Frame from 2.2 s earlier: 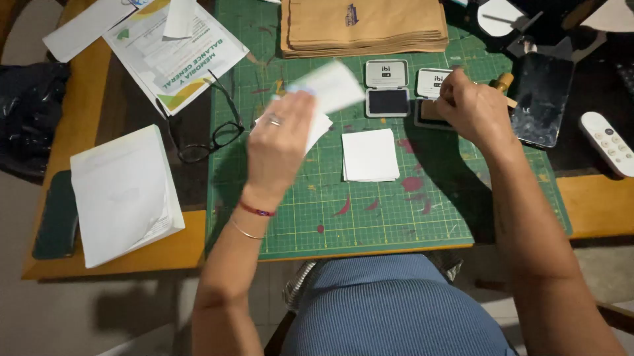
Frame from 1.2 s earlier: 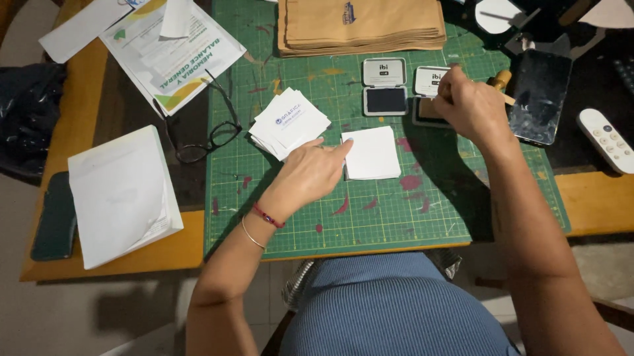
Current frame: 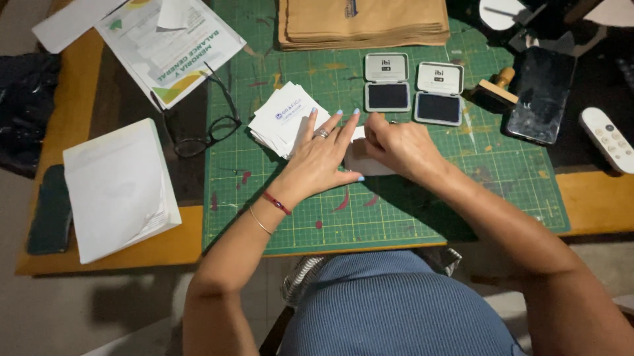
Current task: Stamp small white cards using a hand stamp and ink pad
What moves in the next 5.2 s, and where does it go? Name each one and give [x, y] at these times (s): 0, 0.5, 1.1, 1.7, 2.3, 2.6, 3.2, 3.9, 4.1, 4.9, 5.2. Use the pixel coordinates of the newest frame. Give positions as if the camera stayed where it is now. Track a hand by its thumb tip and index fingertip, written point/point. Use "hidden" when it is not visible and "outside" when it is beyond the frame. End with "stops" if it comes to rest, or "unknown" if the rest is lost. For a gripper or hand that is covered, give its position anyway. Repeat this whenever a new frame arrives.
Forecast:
wooden hand stamp: [372, 147] [370, 146] [425, 99] [439, 90] [439, 103] [430, 103] [370, 146] [406, 102] [402, 95] [385, 90] [387, 90]
small white card: [369, 161] [369, 161] [375, 149] [302, 114] [304, 116] [291, 115] stops
left hand: [360, 180]/[358, 114] [358, 176]/[359, 116] [358, 173]/[365, 130] [281, 119]/[284, 117] [288, 118]/[294, 107] [363, 177]/[356, 110] [361, 178]/[357, 110] [358, 178]/[356, 111] [361, 178]/[361, 113] [357, 174]/[368, 124] [355, 169]/[366, 130]
right hand: [364, 150]/[379, 134] [365, 149]/[379, 133] [428, 97]/[439, 83] [442, 89]/[453, 75] [437, 99]/[453, 88] [430, 102]/[446, 89] [368, 145]/[379, 130] [410, 103]/[420, 87] [404, 94]/[414, 80] [383, 86]/[393, 76] [384, 85]/[394, 74]

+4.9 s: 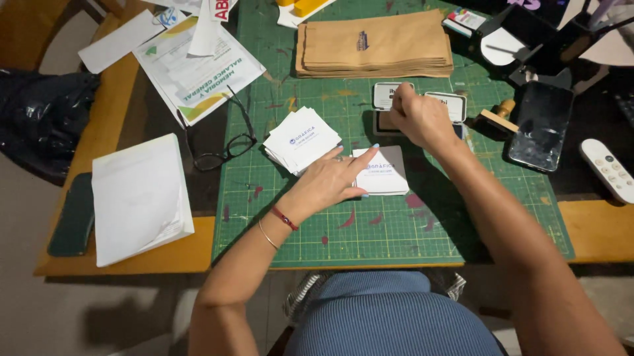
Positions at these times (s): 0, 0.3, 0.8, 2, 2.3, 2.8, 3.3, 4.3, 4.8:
wooden hand stamp: [393, 118] [395, 118] [394, 119] [377, 164] [377, 166] [406, 136] [441, 131] stops
small white card: [381, 170] [382, 171] [336, 111] [304, 137] [304, 137] [304, 137] [304, 137] hidden hidden
small white card: hidden hidden [379, 174] [379, 174] [379, 174] [379, 174] [383, 170] [305, 136] [296, 136]
left hand: [365, 195]/[376, 149] [362, 190]/[375, 153] [314, 134]/[325, 119] [368, 197]/[365, 136] [368, 198]/[369, 137] [366, 197]/[368, 141] [363, 195]/[373, 153] [293, 151]/[291, 157] [346, 162]/[340, 138]
right hand: [392, 114]/[401, 106] [392, 113]/[402, 104] [396, 113]/[404, 104] [375, 164]/[384, 152] [376, 167]/[386, 155] [408, 138]/[417, 121] [446, 125]/[452, 119] [439, 128]/[455, 118] [438, 129]/[452, 114]

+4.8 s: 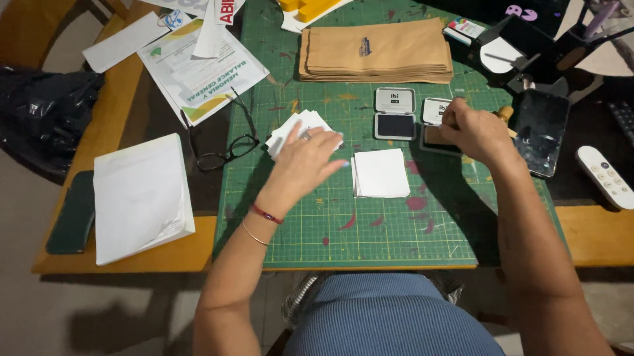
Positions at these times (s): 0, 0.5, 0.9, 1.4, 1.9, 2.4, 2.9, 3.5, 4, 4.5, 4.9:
wooden hand stamp: [441, 134] [399, 149] [380, 167] [378, 168] [382, 162] [440, 120] [442, 120] [441, 127] [444, 123] stops
small white card: [381, 173] [381, 173] [381, 173] [381, 173] [381, 173] [381, 172] [353, 123] [314, 137] [304, 138] stops
left hand: [348, 163]/[342, 139] [355, 173]/[356, 141] [340, 165]/[354, 143] [352, 168]/[362, 148] [364, 177]/[364, 147] [367, 199]/[373, 168] [325, 134]/[339, 125] [322, 165]/[308, 140] [361, 183]/[359, 150] [361, 188]/[360, 152] [362, 191]/[361, 155]
right hand: [438, 132]/[451, 118] [403, 147]/[410, 130] [379, 166]/[389, 154] [376, 171]/[387, 157] [384, 163]/[392, 146] [440, 119]/[453, 107] [445, 116]/[458, 106] [442, 123]/[453, 115] stops

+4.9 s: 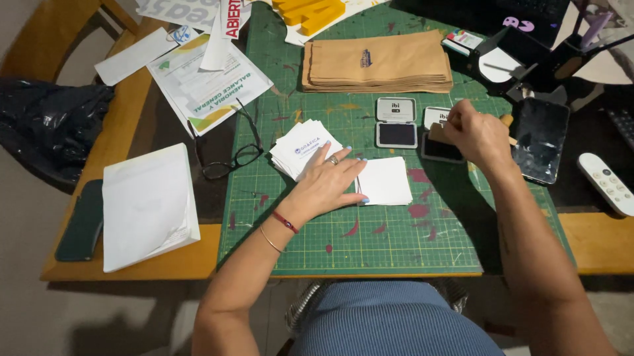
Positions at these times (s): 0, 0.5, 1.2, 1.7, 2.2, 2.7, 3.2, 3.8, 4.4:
wooden hand stamp: [445, 132] [443, 134] [408, 146] [382, 175] [378, 175] [396, 154] [436, 126] [447, 122] [446, 131]
small white card: [384, 181] [384, 181] [384, 181] [384, 181] [384, 181] [384, 181] [385, 185] [316, 138] [311, 145]
left hand: [366, 200]/[364, 164] [369, 205]/[364, 164] [368, 207]/[366, 157] [368, 207]/[365, 150] [367, 208]/[368, 150] [369, 208]/[369, 152] [377, 208]/[386, 183] [302, 146]/[309, 142] [344, 165]/[337, 139]
right hand: [444, 129]/[455, 119] [442, 132]/[455, 121] [410, 149]/[422, 133] [381, 177]/[389, 162] [377, 177]/[385, 164] [399, 154]/[406, 139] [433, 123]/[443, 114] [449, 120]/[463, 110] [447, 127]/[459, 120]

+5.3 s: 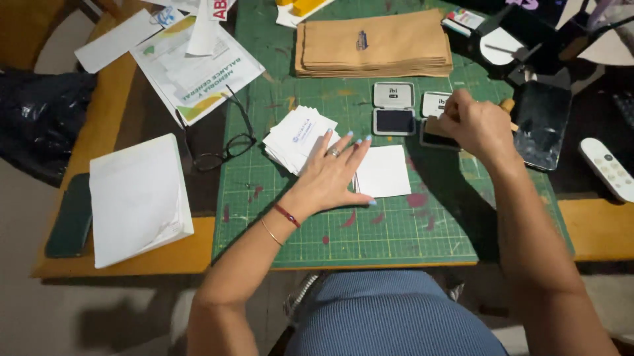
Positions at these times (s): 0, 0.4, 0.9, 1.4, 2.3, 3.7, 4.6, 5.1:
wooden hand stamp: [441, 125] [382, 163] [378, 166] [395, 144] [446, 120] stops
small white card: [383, 171] [383, 171] [383, 171] [383, 171] [349, 123] [316, 136] [312, 137] [318, 134]
left hand: [372, 204]/[369, 141] [367, 201]/[368, 137] [370, 199]/[368, 135] [371, 199]/[366, 140] [322, 138]/[336, 120] [334, 159]/[303, 108] [322, 160]/[299, 110] [334, 153]/[303, 99]
right hand: [440, 121]/[455, 110] [379, 164]/[390, 148] [376, 169]/[386, 154] [400, 142]/[405, 126] [449, 113]/[459, 108] [439, 123]/[451, 113] [445, 121]/[457, 112] [444, 122]/[457, 113]

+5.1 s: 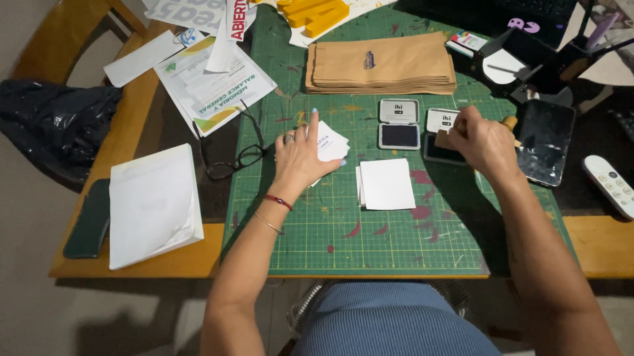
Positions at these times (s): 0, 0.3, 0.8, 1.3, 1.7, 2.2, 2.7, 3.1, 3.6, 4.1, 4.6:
wooden hand stamp: [451, 138] [451, 139] [451, 138] [451, 138] [451, 139] [456, 133] [448, 143] [418, 156] [387, 174] [385, 176] [406, 151]
left hand: [342, 164]/[314, 112] [340, 159]/[315, 111] [341, 163]/[309, 111] [328, 172]/[305, 123] [323, 177]/[308, 124] [341, 165]/[324, 114] [375, 198]/[373, 152] [380, 212]/[377, 151] [377, 206]/[375, 146] stops
right hand: [450, 136]/[463, 128] [451, 134]/[463, 126] [452, 134]/[463, 127] [451, 136]/[463, 127] [453, 136]/[464, 127] [457, 129]/[473, 121] [445, 141]/[459, 131] [413, 158]/[427, 141] [386, 177]/[396, 163] [382, 180]/[392, 168] [408, 153]/[417, 138]

